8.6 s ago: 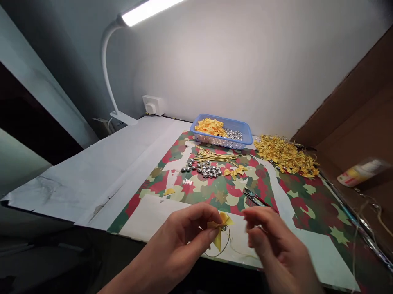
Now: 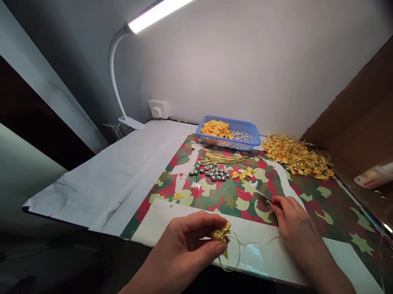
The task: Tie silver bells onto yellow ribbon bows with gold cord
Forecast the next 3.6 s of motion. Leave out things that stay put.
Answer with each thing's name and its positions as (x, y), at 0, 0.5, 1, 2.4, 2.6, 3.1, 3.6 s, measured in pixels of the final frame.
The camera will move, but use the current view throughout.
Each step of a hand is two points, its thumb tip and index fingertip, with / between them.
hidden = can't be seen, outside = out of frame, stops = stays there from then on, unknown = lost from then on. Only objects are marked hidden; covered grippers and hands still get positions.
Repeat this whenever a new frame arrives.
yellow ribbon bow with silver bell: (222, 234) (223, 227) (225, 233) (241, 238) (249, 235) (251, 243) (252, 235)
black thread snips: (269, 202) (258, 218) (241, 244) (270, 215) stops
needle with gold thread: (253, 243) (256, 234) (252, 227) hidden hidden hidden hidden
left hand: (228, 243)/(228, 227) (230, 238)/(230, 226) (231, 237)/(229, 224) (230, 234)/(242, 212) (231, 237)/(238, 217) (260, 251)/(254, 240) (262, 233)/(260, 245)

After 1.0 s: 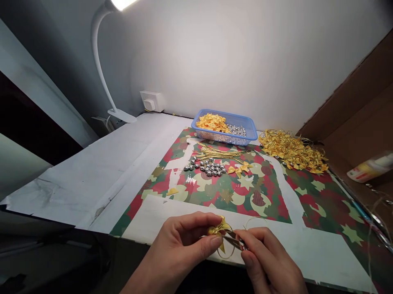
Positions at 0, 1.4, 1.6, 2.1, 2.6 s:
yellow ribbon bow with silver bell: (220, 229) (235, 234) (244, 232) (246, 240) (247, 231)
black thread snips: (236, 241) (266, 211) stops
left hand: (225, 234)/(224, 220) (224, 230)/(237, 208) (225, 234)/(233, 214) (255, 249)/(249, 236) (257, 229)/(255, 241)
right hand: (244, 253)/(232, 234) (247, 239)/(245, 243) (253, 235)/(251, 245) (268, 239)/(262, 232) (259, 243)/(260, 267)

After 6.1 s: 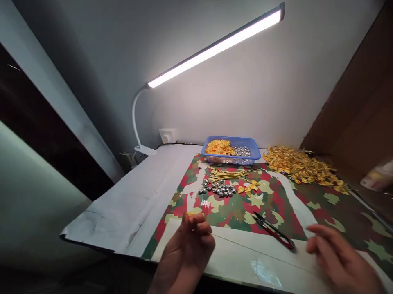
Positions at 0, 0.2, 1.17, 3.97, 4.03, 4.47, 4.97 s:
needle with gold thread: (258, 251) (239, 238) hidden (254, 247) (254, 247) (281, 247) (273, 226)
left hand: (197, 217)/(190, 219) (194, 212)/(190, 213) (227, 245)/(228, 231) (243, 244)/(224, 246) (243, 243)/(223, 244) (238, 244)/(220, 245) (206, 206)/(196, 208)

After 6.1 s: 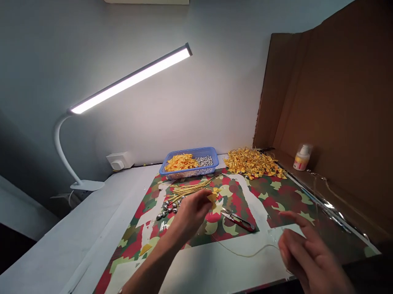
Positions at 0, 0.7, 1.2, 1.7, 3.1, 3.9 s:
yellow ribbon bow: (212, 197) (196, 271) (203, 273) outside (190, 274) (201, 285)
needle with gold thread: hidden (254, 263) (250, 259) (245, 263) (216, 270) (215, 261)
left hand: (215, 201)/(215, 197) (200, 278)/(196, 256) (199, 261)/(202, 271) (203, 286)/(204, 273) (189, 272)/(189, 276) (204, 278)/(203, 288)

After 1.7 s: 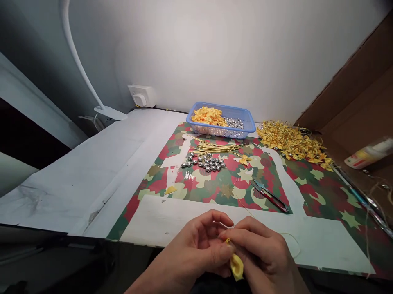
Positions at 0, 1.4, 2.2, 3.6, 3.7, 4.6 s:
yellow ribbon bow: (234, 257) (222, 227) (242, 246) (221, 237) (226, 241) (227, 246)
needle with gold thread: (294, 240) (249, 232) (257, 226) (232, 238) (239, 257) hidden
left hand: (239, 245)/(235, 230) (224, 227)/(220, 229) (245, 240)/(243, 249) (223, 226)/(220, 242) (226, 229)/(223, 248) (226, 236)/(220, 261)
right hand: (230, 241)/(215, 240) (262, 220)/(249, 231) (264, 226)/(274, 248) (245, 239)/(234, 247) (242, 238)/(235, 249) (231, 245)/(228, 254)

